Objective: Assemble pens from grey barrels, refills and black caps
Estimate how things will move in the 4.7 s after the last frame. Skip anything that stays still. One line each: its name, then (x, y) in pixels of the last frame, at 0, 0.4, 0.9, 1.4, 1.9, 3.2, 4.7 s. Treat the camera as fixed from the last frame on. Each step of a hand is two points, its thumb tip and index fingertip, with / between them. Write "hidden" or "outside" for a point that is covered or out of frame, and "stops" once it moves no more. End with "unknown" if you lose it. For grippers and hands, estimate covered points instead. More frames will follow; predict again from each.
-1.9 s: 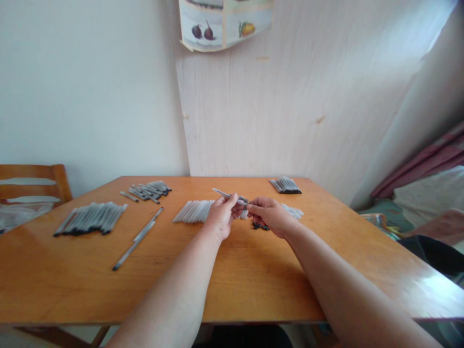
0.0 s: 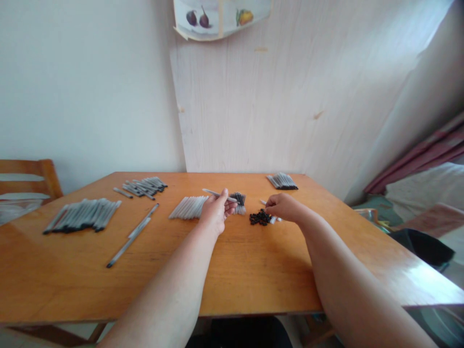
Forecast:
grey pen barrel: (220, 195) (220, 195) (225, 196) (184, 189) hidden (203, 198) hidden
grey pen barrel: (123, 248) (123, 248) (123, 248) (123, 248) (123, 248) (123, 248) (136, 231)
thin black ink refill: hidden hidden (242, 205) (236, 196) (242, 198) hidden hidden
left hand: (228, 188)/(228, 197) (230, 189)/(229, 197) (232, 190)/(231, 197) (193, 179)/(197, 187) unknown
right hand: (267, 211)/(268, 212) (264, 211)/(265, 213) (246, 208)/(247, 212) (254, 204)/(254, 208) (251, 204)/(253, 207) (252, 203)/(256, 207) (258, 196)/(261, 200)

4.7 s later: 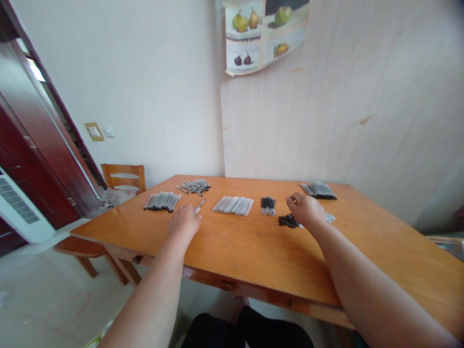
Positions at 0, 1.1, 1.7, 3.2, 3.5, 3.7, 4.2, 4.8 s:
grey pen barrel: (194, 213) (269, 199) (288, 194) (262, 189) (260, 191) (258, 191) (258, 189) (258, 187)
left hand: (200, 217)/(194, 214) (258, 206)/(258, 205) (280, 203)/(278, 207) (263, 194)/(265, 199) (261, 195)/(264, 197) (260, 195)/(262, 197) (262, 194)/(263, 195) (263, 192)/(263, 194)
right hand: (288, 199)/(292, 204) (284, 190)/(281, 202) (300, 183)/(301, 193) (327, 210)/(327, 213) unknown

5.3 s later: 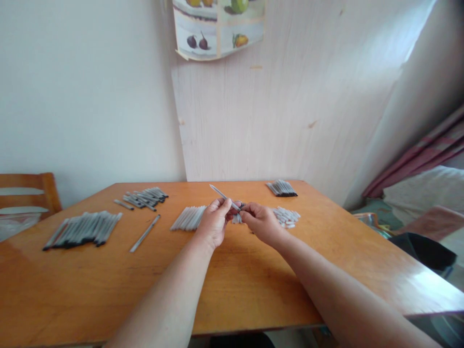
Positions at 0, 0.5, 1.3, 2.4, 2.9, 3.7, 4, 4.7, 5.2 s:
grey pen barrel: (225, 197) (225, 199) (225, 201) (224, 205) (219, 204) (221, 206) (224, 205) (189, 195) (210, 197)
small black pen cap: (241, 211) (240, 212) (241, 211) (243, 215) (266, 215) hidden hidden hidden hidden
left hand: (232, 200)/(232, 203) (232, 201)/(231, 204) (232, 202)/(229, 206) (232, 202)/(229, 207) (227, 202)/(226, 207) (229, 203)/(228, 207) (232, 203)/(231, 208) (197, 196)/(199, 199) (214, 205)/(208, 202)
right hand: (242, 213)/(242, 219) (241, 213)/(243, 217) (241, 213)/(245, 218) (243, 219)/(245, 219) (269, 218)/(269, 218) (258, 211)/(258, 215) (245, 216)/(248, 222) (256, 213)/(258, 217) (250, 217)/(253, 221)

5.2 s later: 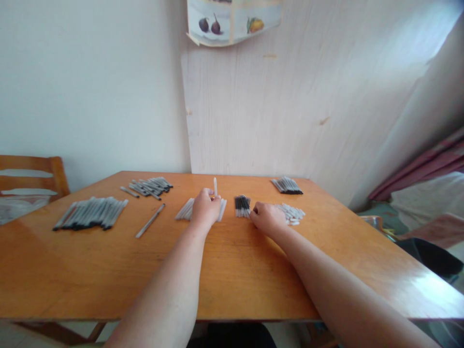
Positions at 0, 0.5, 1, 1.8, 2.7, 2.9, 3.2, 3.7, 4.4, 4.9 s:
grey pen barrel: (215, 189) (211, 193) (207, 197) hidden hidden hidden hidden hidden hidden hidden
grey pen barrel: (151, 220) (151, 220) (151, 220) (151, 220) (151, 220) (152, 217) (154, 213) (228, 183) (237, 193) (213, 188)
left hand: (218, 197)/(213, 194) (209, 201)/(208, 201) (204, 204)/(204, 205) (203, 206)/(202, 206) (182, 204)/(180, 202) unknown
right hand: (254, 212)/(257, 215) (255, 210)/(256, 214) (261, 206)/(259, 202) (258, 208)/(255, 202) (263, 208)/(260, 199) (265, 206)/(263, 196) (266, 203)/(264, 194) (249, 204)/(245, 210) (247, 207)/(250, 214) (260, 206)/(262, 211)

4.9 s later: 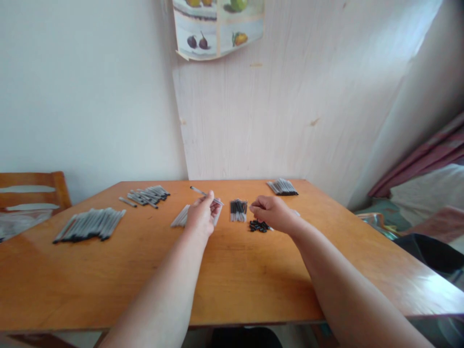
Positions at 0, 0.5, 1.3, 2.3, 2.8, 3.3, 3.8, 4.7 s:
grey pen barrel: (205, 194) (215, 195) (238, 205) (227, 199) (228, 200) (227, 201) stops
left hand: (216, 191)/(215, 197) (224, 197)/(224, 201) (238, 212)/(238, 206) (229, 196)/(229, 199) (229, 196)/(228, 200) (229, 196)/(228, 200) (229, 197)/(228, 201) (226, 195)/(226, 205)
right hand: (253, 209)/(255, 214) (284, 207)/(286, 212) (254, 199)/(253, 212) (248, 202)/(248, 213) (248, 202)/(248, 214) (245, 208)/(248, 213) (248, 203)/(248, 214) (246, 214)/(248, 211)

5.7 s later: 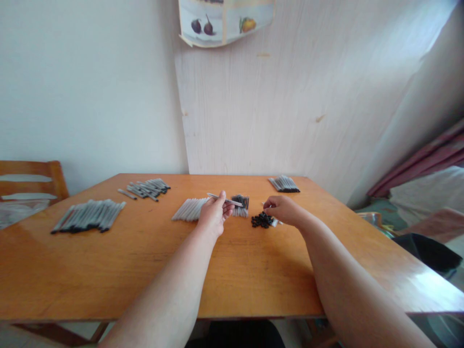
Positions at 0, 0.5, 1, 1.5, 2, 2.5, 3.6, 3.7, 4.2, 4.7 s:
grey pen barrel: (225, 200) (230, 198) (192, 192) (188, 192) (191, 190) (194, 188) hidden hidden hidden hidden
thin black ink refill: hidden (248, 206) (247, 191) (248, 205) (247, 206) hidden hidden hidden hidden hidden
left hand: (225, 191)/(225, 200) (231, 192)/(230, 197) (190, 185)/(196, 189) (188, 189)/(196, 192) unknown
right hand: (266, 212)/(265, 212) (248, 208)/(250, 213) (266, 196)/(266, 201) (255, 208)/(257, 211) (247, 214)/(252, 216) (252, 208)/(257, 212) (259, 199)/(262, 206) (259, 199)/(262, 206) (257, 200)/(262, 210) (251, 206)/(259, 215)

